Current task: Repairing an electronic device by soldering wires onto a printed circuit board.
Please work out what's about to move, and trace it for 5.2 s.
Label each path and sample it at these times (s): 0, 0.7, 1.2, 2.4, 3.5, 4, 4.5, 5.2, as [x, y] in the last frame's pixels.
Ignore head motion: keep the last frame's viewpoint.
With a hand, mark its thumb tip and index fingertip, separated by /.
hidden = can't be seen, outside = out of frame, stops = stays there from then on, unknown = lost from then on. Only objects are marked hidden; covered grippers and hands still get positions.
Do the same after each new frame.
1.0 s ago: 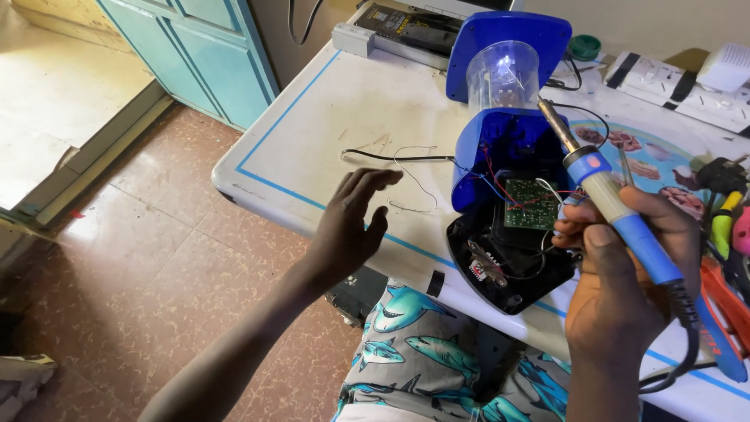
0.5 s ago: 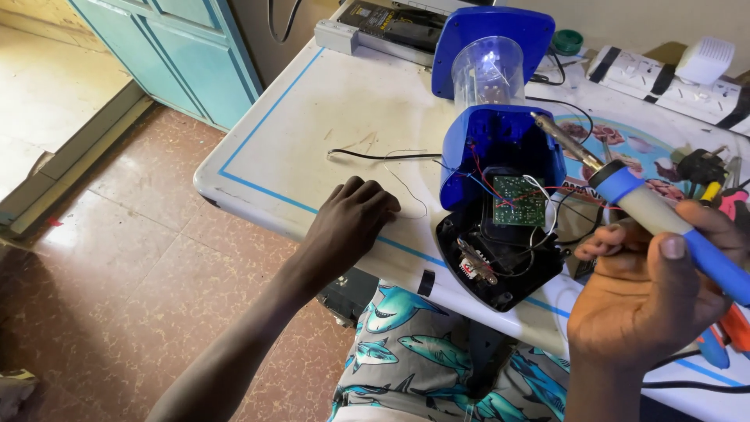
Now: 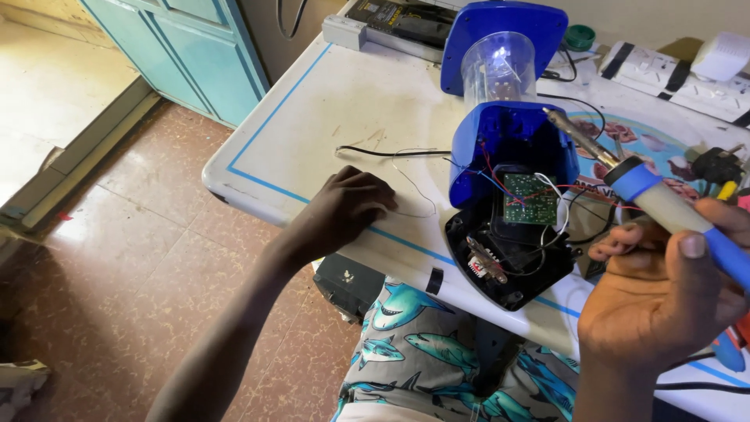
blue and grey soldering iron: [666, 206] [543, 223] [522, 228] [589, 178] [591, 175] [586, 176] [589, 178] [593, 176]
thin silver solder wire: [428, 200] [431, 217] [448, 250] [415, 231] [421, 236] [489, 212] [495, 223] [492, 228]
left hand: [384, 212]/[394, 210] [476, 272]/[481, 260] [446, 254]/[452, 260] [389, 200]/[397, 202] [395, 204]/[404, 205] [464, 218]/[476, 215] stops
right hand: [682, 237]/[698, 211] [485, 261]/[544, 257] [477, 258]/[522, 259] [610, 173]/[598, 162] [613, 168]/[602, 156] [611, 168]/[601, 159] [611, 176]/[599, 165] [616, 177]/[605, 165]

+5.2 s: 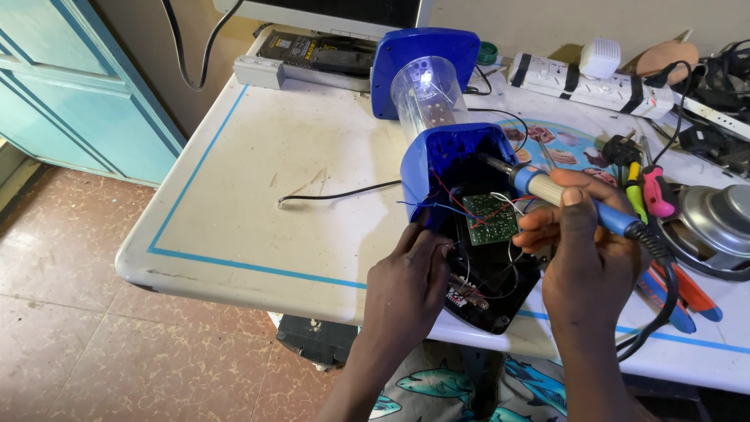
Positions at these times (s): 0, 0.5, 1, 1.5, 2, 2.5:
right hand: [575, 191]/[556, 178] [562, 195]/[545, 181] [556, 203]/[537, 188] [565, 204]/[543, 188] [580, 204]/[560, 191] [573, 202]/[554, 189]

